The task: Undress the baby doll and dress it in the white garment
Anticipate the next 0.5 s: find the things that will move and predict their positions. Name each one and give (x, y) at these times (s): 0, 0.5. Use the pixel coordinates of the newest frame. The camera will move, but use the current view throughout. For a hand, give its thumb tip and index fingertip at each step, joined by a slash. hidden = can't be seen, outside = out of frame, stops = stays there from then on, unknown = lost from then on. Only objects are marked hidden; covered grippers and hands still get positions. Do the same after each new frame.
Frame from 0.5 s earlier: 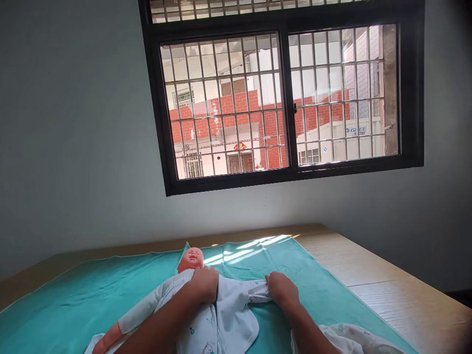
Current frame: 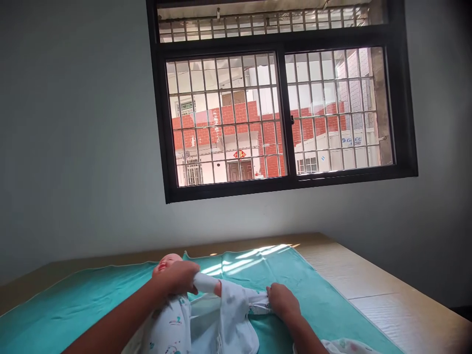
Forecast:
baby shirt with teal prints: (232, 317) (236, 331)
left hand: (195, 293)/(196, 284) (215, 307)/(214, 297)

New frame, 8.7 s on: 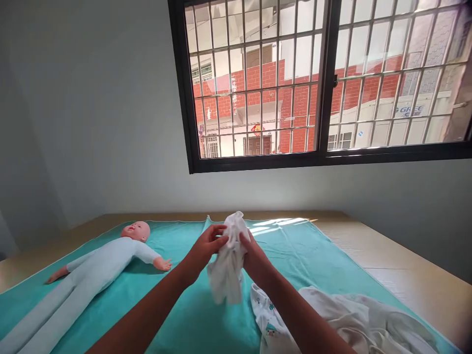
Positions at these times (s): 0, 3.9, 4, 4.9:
white baby wrap shirt: (350, 323) (351, 350) (321, 318) (231, 265)
white baby pants with faint prints: (406, 332) (416, 323) (414, 328) (367, 294)
left hand: (226, 234)/(226, 229) (324, 327)/(315, 318) (300, 283)/(296, 283) (189, 207)/(195, 199)
right hand: (241, 230)/(233, 225) (447, 271)/(438, 277) (418, 271)/(420, 281) (275, 257)/(278, 266)

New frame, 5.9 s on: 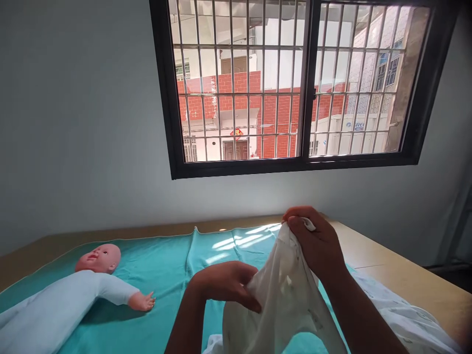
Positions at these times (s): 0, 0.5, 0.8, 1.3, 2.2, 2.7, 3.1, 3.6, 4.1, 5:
white baby wrap shirt: (280, 295) (257, 259) (239, 302) (229, 292) (225, 295) (224, 297) (225, 296) (226, 304) (223, 304) (230, 304)
left hand: (260, 306)/(260, 288) (205, 232)/(200, 233) (185, 289)/(180, 288) (157, 260)/(146, 272) (219, 284)/(221, 270) outside/(224, 316) (226, 339)/(233, 341) (214, 322)/(217, 306) (205, 319)/(205, 308) (249, 300)/(249, 283)
right hand: (288, 215)/(284, 221) (280, 270)/(280, 264) (286, 264)/(285, 260) (295, 267)/(288, 264) (257, 257)/(261, 265) (279, 261)/(284, 272) (294, 256)/(292, 257) (265, 275)/(262, 272) (262, 344)/(252, 309) (299, 321)/(307, 340)

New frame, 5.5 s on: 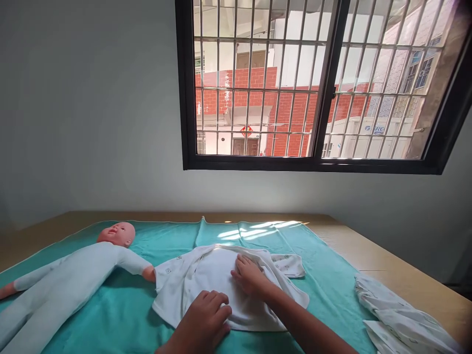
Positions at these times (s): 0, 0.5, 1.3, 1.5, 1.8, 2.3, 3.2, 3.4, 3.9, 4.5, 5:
left hand: (227, 326)/(231, 320) (224, 320)/(228, 321) (210, 293)/(213, 281) (207, 296)/(210, 283) (204, 292)/(201, 301) (220, 326)/(223, 331) (214, 298)/(218, 289) (202, 285)/(202, 296) (198, 283)/(201, 289) (195, 272)/(204, 276) (198, 278)/(203, 281)
right hand: (233, 273)/(235, 261) (231, 265)/(230, 252) (213, 333)/(213, 293) (229, 342)/(221, 304) (265, 338)/(252, 307) (280, 316)/(278, 324) (239, 289)/(241, 272) (210, 310)/(218, 278) (195, 295)/(194, 280) (198, 299)/(191, 298) (193, 327)/(194, 286)

